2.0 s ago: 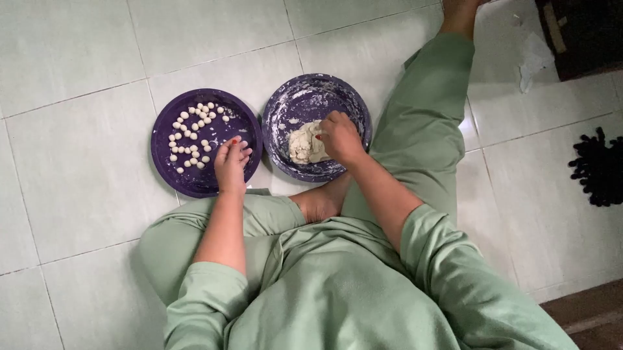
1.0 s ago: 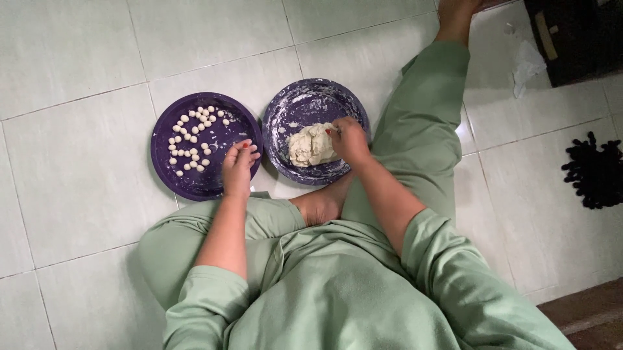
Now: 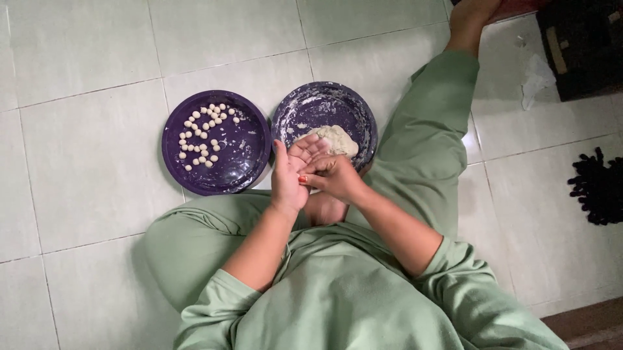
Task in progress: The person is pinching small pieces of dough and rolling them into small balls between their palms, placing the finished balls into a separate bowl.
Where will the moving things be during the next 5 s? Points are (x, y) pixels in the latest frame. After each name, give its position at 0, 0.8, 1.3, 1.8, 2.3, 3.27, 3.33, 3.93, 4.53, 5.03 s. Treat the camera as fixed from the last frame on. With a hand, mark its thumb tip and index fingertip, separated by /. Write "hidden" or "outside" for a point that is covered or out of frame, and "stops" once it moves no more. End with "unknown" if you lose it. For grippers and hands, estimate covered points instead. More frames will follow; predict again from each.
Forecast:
left hand: (269, 141)/(313, 136) (310, 182)/(303, 148) (312, 188)/(303, 152) (316, 178)/(301, 149) (278, 165)/(311, 142) (288, 175)/(300, 151) (284, 173)/(296, 149) (284, 169)/(294, 142) stops
right hand: (301, 182)/(301, 174) (312, 171)/(285, 138) (316, 194)/(286, 153) (321, 172)/(296, 141) (327, 163)/(303, 127) (341, 166)/(311, 130) (337, 177)/(308, 138) (330, 171)/(310, 133) (344, 172)/(310, 128) (331, 166)/(303, 125)

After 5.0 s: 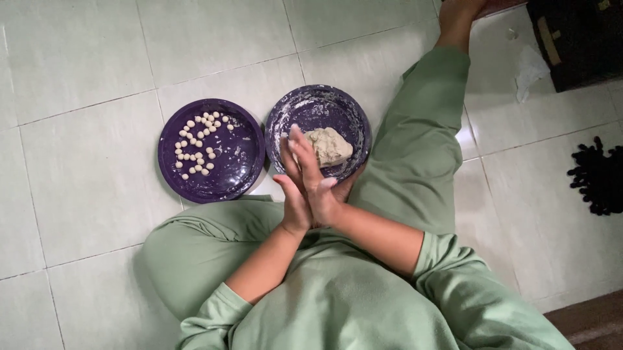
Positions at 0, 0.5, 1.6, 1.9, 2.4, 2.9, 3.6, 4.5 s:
left hand: (277, 173)/(284, 140) (266, 178)/(288, 138) (287, 158)/(316, 151) (225, 157)/(243, 149) (189, 147)/(191, 143) (225, 145)/(228, 141) (238, 148)/(241, 144) (247, 148)/(251, 144)
right hand: (320, 167)/(291, 127) (321, 165)/(291, 126) (316, 186)/(287, 147) (341, 146)/(321, 130) (337, 135)/(336, 124) (317, 151)/(312, 135) (308, 149)/(303, 148) (326, 131)/(322, 133)

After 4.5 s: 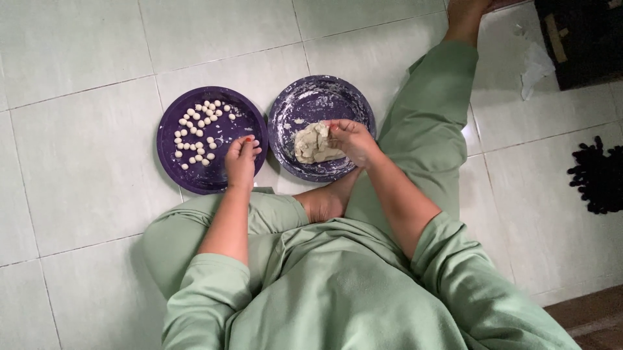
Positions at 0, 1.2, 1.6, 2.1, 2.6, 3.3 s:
small dough ball: hidden hidden (332, 121) hidden hidden (304, 174)
left hand: (249, 141)/(253, 137) (285, 157)/(291, 155) (287, 152)/(293, 150) (266, 144)/(305, 136) (282, 145)/(304, 139) (278, 140)/(314, 133)
right hand: (330, 126)/(326, 128) (323, 129)/(321, 126) (329, 129)/(326, 129) (298, 177)/(296, 174) (305, 179)/(303, 178) (313, 163)/(310, 162)

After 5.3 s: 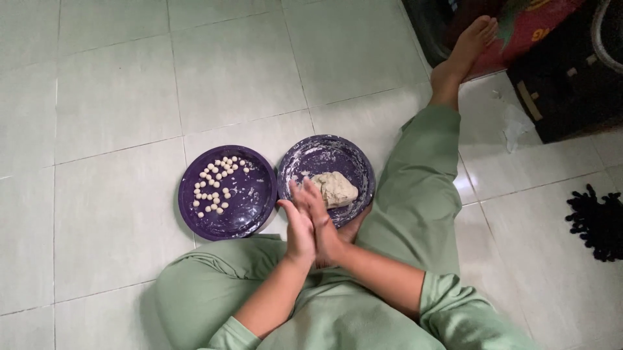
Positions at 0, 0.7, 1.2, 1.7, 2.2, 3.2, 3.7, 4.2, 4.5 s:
right hand: (326, 220)/(292, 184) (332, 210)/(300, 179) (332, 206)/(302, 173) (326, 216)/(296, 178) (327, 215)/(299, 183) (332, 217)/(299, 177) (323, 223)/(296, 185) (328, 212)/(301, 175) (333, 207)/(305, 166)

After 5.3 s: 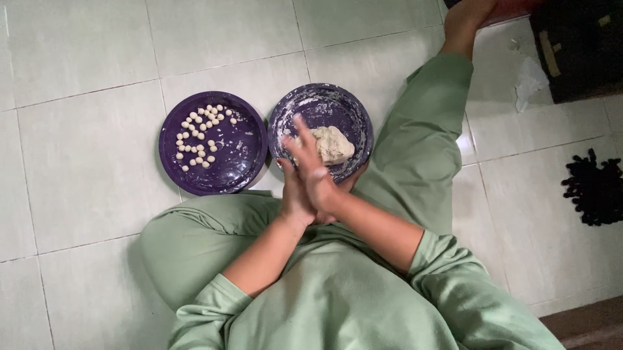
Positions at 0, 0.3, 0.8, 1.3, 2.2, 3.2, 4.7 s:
left hand: (282, 163)/(308, 148) (284, 166)/(310, 158) (205, 146)/(207, 144) (202, 150)/(206, 146) (227, 147)/(232, 145) (277, 140)/(311, 137) (277, 151)/(300, 132)
right hand: (325, 169)/(284, 130) (296, 165)/(279, 137) (335, 155)/(340, 137) (320, 157)/(319, 146) (311, 154)/(311, 149) (299, 178)/(301, 171) (319, 182)/(291, 139)

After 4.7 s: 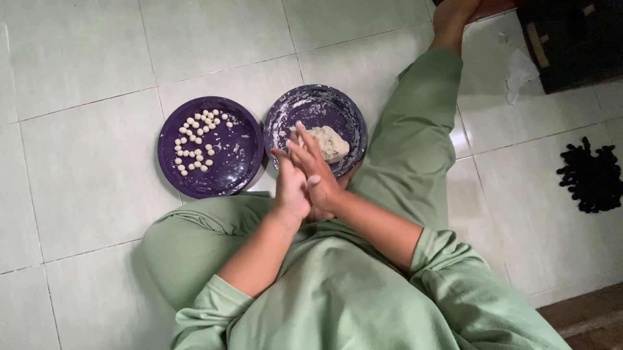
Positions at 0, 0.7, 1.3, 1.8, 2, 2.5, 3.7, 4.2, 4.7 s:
left hand: (272, 153)/(295, 133) (289, 150)/(292, 128) (277, 159)/(279, 128) (273, 168)/(277, 130) (289, 159)/(286, 125) (258, 166)/(288, 126) (261, 157)/(280, 127) (260, 159)/(282, 129) (268, 159)/(298, 137)
right hand: (314, 183)/(286, 141) (330, 165)/(301, 126) (334, 163)/(301, 125) (337, 160)/(301, 122) (343, 161)/(305, 122) (346, 144)/(306, 108) (336, 163)/(304, 122) (330, 162)/(304, 123) (328, 150)/(297, 117)

